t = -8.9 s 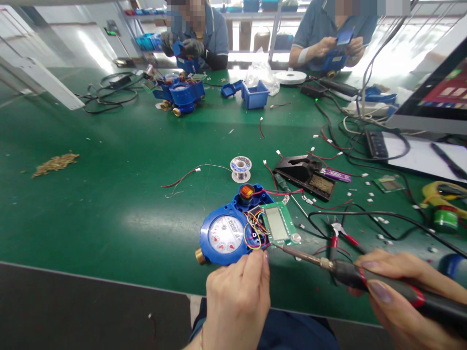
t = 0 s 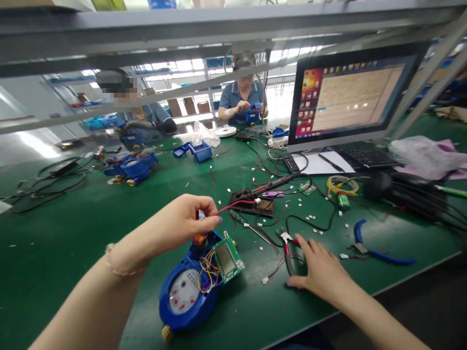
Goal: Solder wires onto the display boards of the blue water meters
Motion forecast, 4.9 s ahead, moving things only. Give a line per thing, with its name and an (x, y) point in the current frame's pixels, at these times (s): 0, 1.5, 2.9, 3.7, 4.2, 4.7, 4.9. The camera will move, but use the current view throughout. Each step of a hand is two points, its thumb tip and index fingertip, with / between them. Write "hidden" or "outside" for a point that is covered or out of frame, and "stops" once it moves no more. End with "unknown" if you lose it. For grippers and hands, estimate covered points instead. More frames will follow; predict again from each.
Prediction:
red and grey wire cutters: (290, 251) (291, 265) (267, 275) (265, 287) (262, 291) (267, 274) (257, 286)
red and black battery lead: (230, 206) (244, 263) (235, 259) (231, 257) (193, 267) (204, 261) (225, 260)
left hand: (223, 220)/(217, 227) (247, 262)/(248, 276) (239, 258)/(243, 267) (230, 249)/(240, 264) (186, 250)/(195, 285) (197, 248)/(207, 282) (225, 251)/(238, 287)
right hand: (295, 278)/(298, 236) (295, 296)/(275, 267) (284, 293)/(260, 262) (259, 320)/(251, 298) (249, 345)/(248, 305) (271, 329)/(248, 286) (275, 338)/(241, 295)

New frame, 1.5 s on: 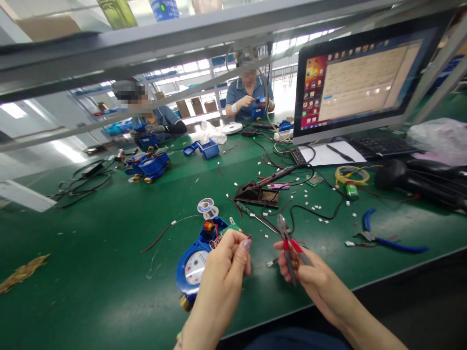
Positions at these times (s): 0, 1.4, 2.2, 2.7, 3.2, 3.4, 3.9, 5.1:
red and grey wire cutters: (291, 247) (268, 253) (266, 264) (262, 265) (266, 250) (257, 260) (258, 264) hidden
red and black battery lead: (245, 240) (237, 237) (233, 235) (202, 243) (210, 237) (228, 237) (231, 241) (213, 244)
left hand: (248, 239)/(250, 252) (241, 237)/(245, 246) (232, 228)/(241, 241) (196, 230)/(204, 256) (205, 227)/(214, 254) (228, 230)/(240, 259) (236, 235)/(244, 267) (201, 229)/(208, 257)
right hand: (294, 273)/(276, 249) (284, 270)/(261, 243) (261, 291)/(254, 274) (249, 305)/(249, 277) (269, 294)/(250, 261) (272, 301)/(244, 268) (278, 301)/(255, 286) unknown

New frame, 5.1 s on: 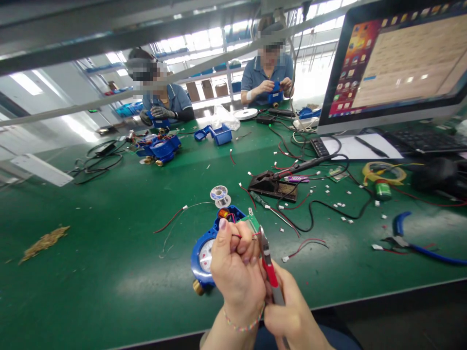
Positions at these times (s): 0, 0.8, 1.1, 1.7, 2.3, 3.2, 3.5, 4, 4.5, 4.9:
red and grey wire cutters: hidden (280, 264) (281, 263) (282, 261) (307, 229) (336, 243) (326, 250) (317, 260) (306, 259) (301, 257)
red and black battery lead: (237, 236) (239, 233) (240, 233) (241, 232) (242, 222) (271, 219) (273, 222) (277, 229) (275, 232) (273, 232)
left hand: (223, 219)/(232, 251) (227, 218)/(234, 249) (229, 217)/(235, 250) (234, 216)/(237, 249) (235, 217)/(246, 234) (270, 221)/(274, 239) (275, 231)/(277, 237) (283, 232)/(286, 237) (281, 237)/(289, 241) (276, 239)/(280, 243)

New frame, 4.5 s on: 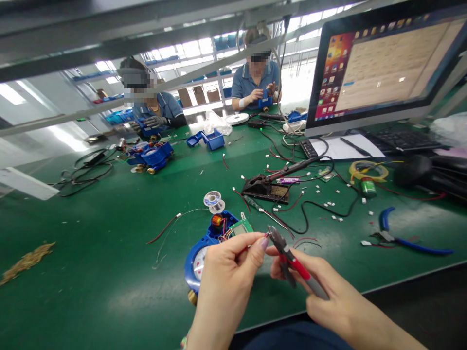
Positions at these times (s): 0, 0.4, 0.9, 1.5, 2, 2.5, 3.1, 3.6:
black and red soldering iron: (287, 170) (287, 170) (287, 170) (287, 170) (287, 170) (287, 170) (324, 169) (318, 181)
red and grey wire cutters: (291, 262) (287, 260) (289, 258) (310, 226) (330, 235) (314, 227) stops
red and black battery lead: (265, 236) (263, 236) (265, 235) (249, 230) (192, 251) (176, 246) (179, 253) (184, 251)
left hand: (270, 240)/(278, 244) (266, 243)/(271, 246) (268, 240)/(273, 244) (253, 233)/(257, 241) (186, 243)/(183, 240) (165, 250)/(164, 251) (170, 254)/(165, 253) (181, 244)/(180, 254)
right hand: (305, 302)/(273, 253) (305, 300)/(270, 260) (306, 297)/(271, 269) (311, 237)/(291, 230) (330, 220)/(317, 235) (289, 201)/(290, 195) (309, 164)/(307, 168) (302, 177)/(300, 179)

